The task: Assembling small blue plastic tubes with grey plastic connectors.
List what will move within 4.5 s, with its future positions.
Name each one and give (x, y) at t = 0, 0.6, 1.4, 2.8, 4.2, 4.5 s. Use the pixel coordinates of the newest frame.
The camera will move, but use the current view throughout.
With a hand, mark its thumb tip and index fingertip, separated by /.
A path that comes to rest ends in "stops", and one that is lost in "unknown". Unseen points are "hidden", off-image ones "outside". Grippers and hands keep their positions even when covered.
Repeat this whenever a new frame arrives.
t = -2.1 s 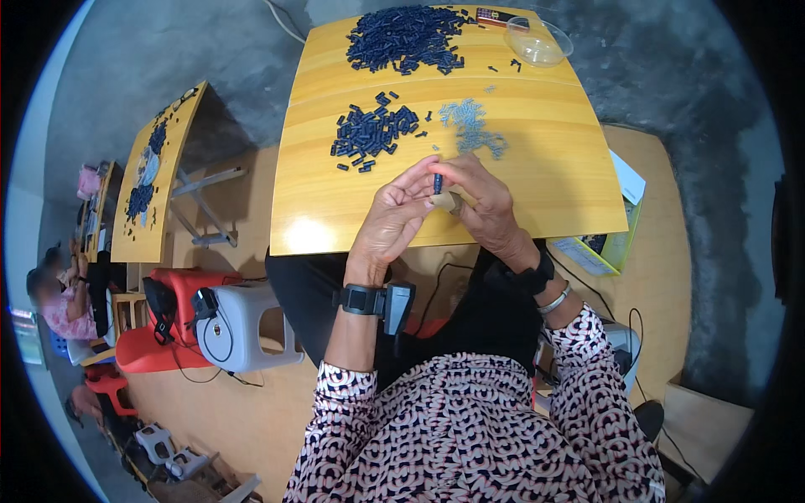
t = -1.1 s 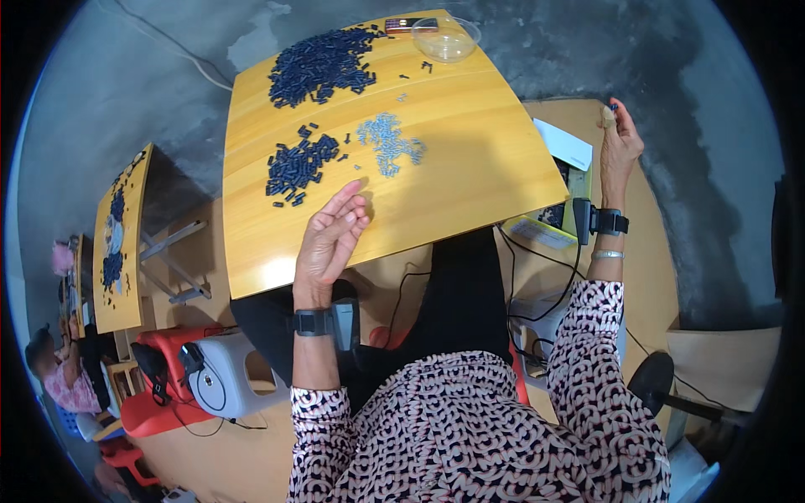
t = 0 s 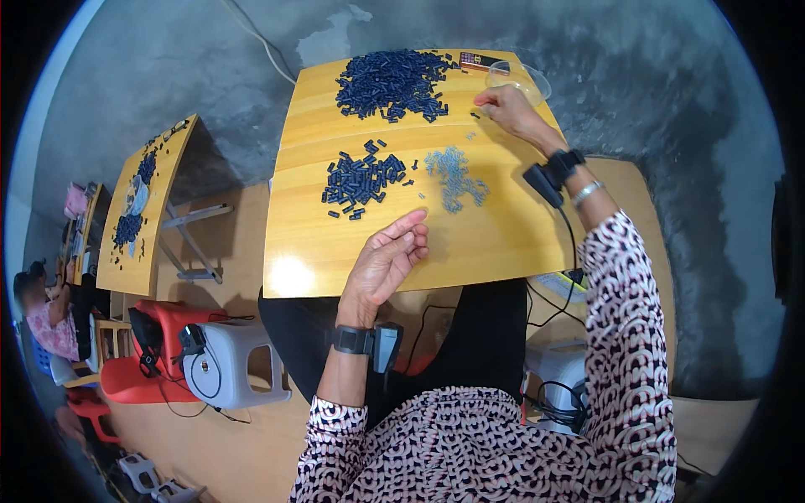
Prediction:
small bunch of blue plastic pieces: hidden (436, 111) (411, 135) stops
blue plastic tube: hidden hidden hidden (400, 176) (400, 218) (400, 219)
right hand: (486, 105)/(478, 99) (448, 114)/(437, 98) (424, 127)/(419, 124) (413, 169)/(407, 172) (412, 218)/(406, 217) (412, 221)/(404, 219)

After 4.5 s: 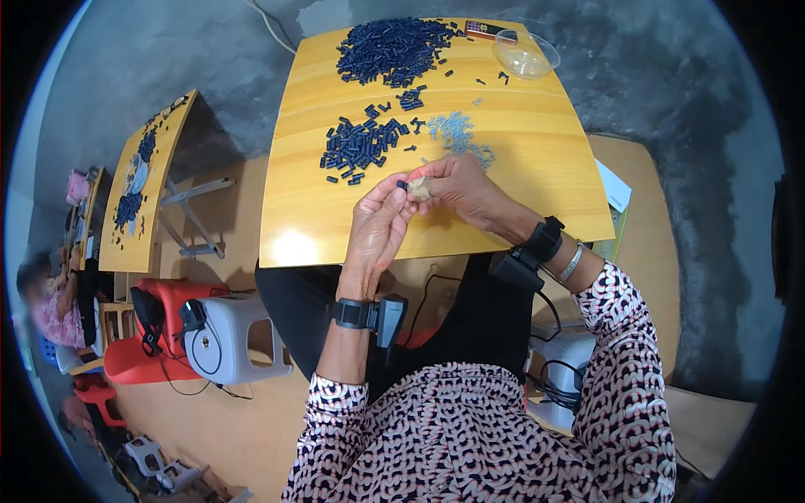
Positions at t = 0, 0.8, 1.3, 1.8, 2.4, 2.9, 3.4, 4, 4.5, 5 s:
small grey connector: hidden hidden hidden hidden hidden hidden (471, 125) (404, 181) stops
right hand: (415, 187)/(407, 186) (489, 122)/(484, 121) (483, 121)/(471, 124) (488, 118)/(477, 119) (479, 123)/(473, 123) (483, 124)/(481, 124) (474, 131)/(473, 132) (415, 183)/(409, 180) (411, 187)/(404, 182) (408, 190)/(406, 180)

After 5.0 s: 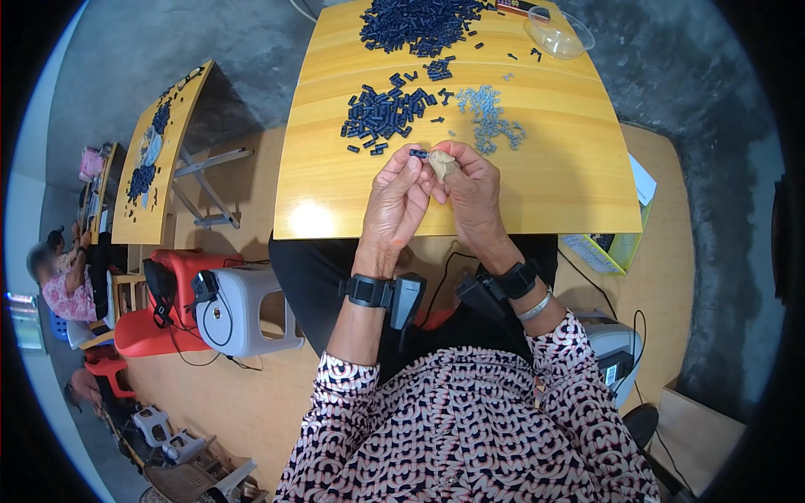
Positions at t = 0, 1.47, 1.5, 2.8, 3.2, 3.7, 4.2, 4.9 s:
right hand: (432, 163)/(430, 152) (442, 161)/(437, 155) (442, 162)/(438, 156) (442, 164)/(433, 163) (441, 163)/(432, 163) (441, 165)/(437, 163) (484, 101)/(480, 99) (459, 88)/(460, 89)

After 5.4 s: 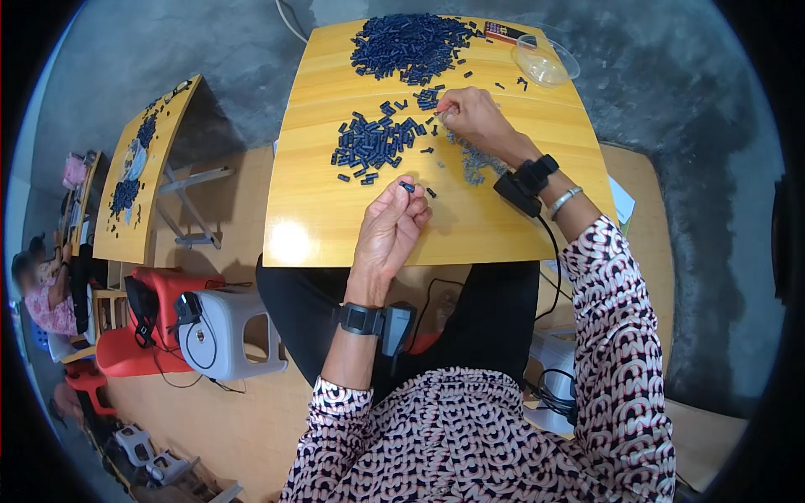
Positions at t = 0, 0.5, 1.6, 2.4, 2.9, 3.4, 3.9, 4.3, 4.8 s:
blue plastic tube: (406, 186) (399, 182) (406, 185) (414, 188) (416, 190) (417, 195) (424, 200) stops
small dark blue plastic pin: (436, 114) (422, 168) (424, 189) (424, 195) (424, 196) hidden hidden hidden hidden
right hand: (449, 113)/(444, 112) (440, 173)/(432, 163) (436, 195)/(433, 185) (431, 205)/(434, 193) (431, 203)/(433, 195) (432, 202)/(439, 187) (437, 212)/(437, 186) (443, 207)/(426, 183) (448, 211)/(428, 200)

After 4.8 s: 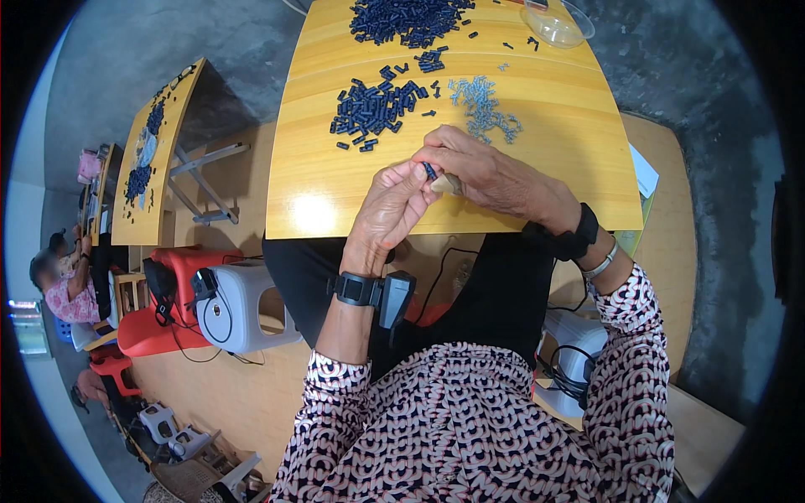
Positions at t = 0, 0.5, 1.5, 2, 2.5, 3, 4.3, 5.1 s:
blue plastic tube: (429, 171) (428, 169) (431, 162) (434, 154) (435, 157) (437, 156) (438, 164) (626, 106)
left hand: (423, 164)/(438, 163) (421, 166)/(434, 162) (418, 159)/(436, 152) (441, 178)/(435, 133) (440, 177)/(437, 134) (438, 176)/(436, 136) (415, 157)/(439, 134) (380, 143)/(426, 136)
right hand: (451, 177)/(429, 165) (445, 179)/(427, 164) (446, 170)/(426, 153) (451, 161)/(435, 146) (438, 166)/(434, 149) (446, 161)/(441, 151) (441, 174)/(436, 150) (628, 127)/(620, 102)

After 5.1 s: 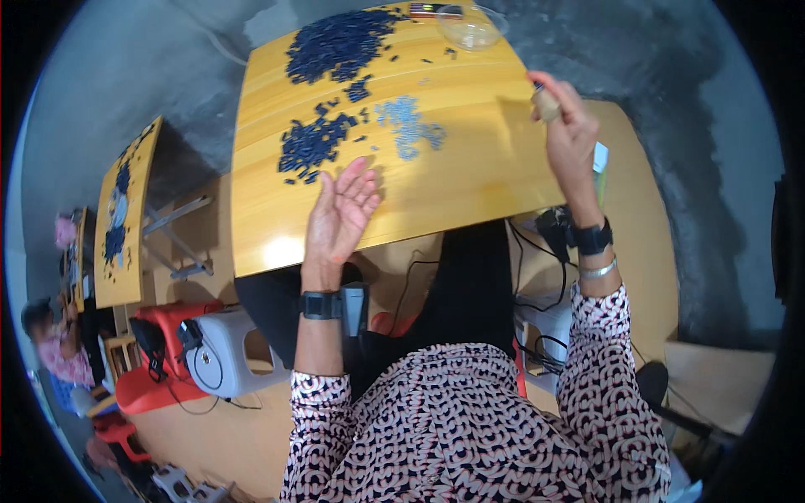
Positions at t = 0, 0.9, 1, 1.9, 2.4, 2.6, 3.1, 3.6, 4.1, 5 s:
blue plastic tube: hidden hidden hidden (361, 119) (353, 151) (355, 172) (364, 181) (356, 179) stops
left hand: (322, 173)/(362, 159) (340, 174)/(359, 173) (340, 174)/(358, 173) (350, 178)/(361, 174) (340, 175)/(354, 159) (346, 174)/(358, 160) (357, 180)/(368, 169) (359, 182)/(365, 169) (350, 176)/(365, 164) (353, 180)/(362, 166)
right hand: (545, 106)/(531, 84) (522, 89)/(514, 78) (497, 90)/(489, 81) (373, 115)/(367, 109) (366, 155)/(363, 141) (368, 173)/(363, 162) (383, 178)/(376, 170) (382, 181)/(366, 174) (383, 173)/(374, 163) (376, 181)/(373, 171)

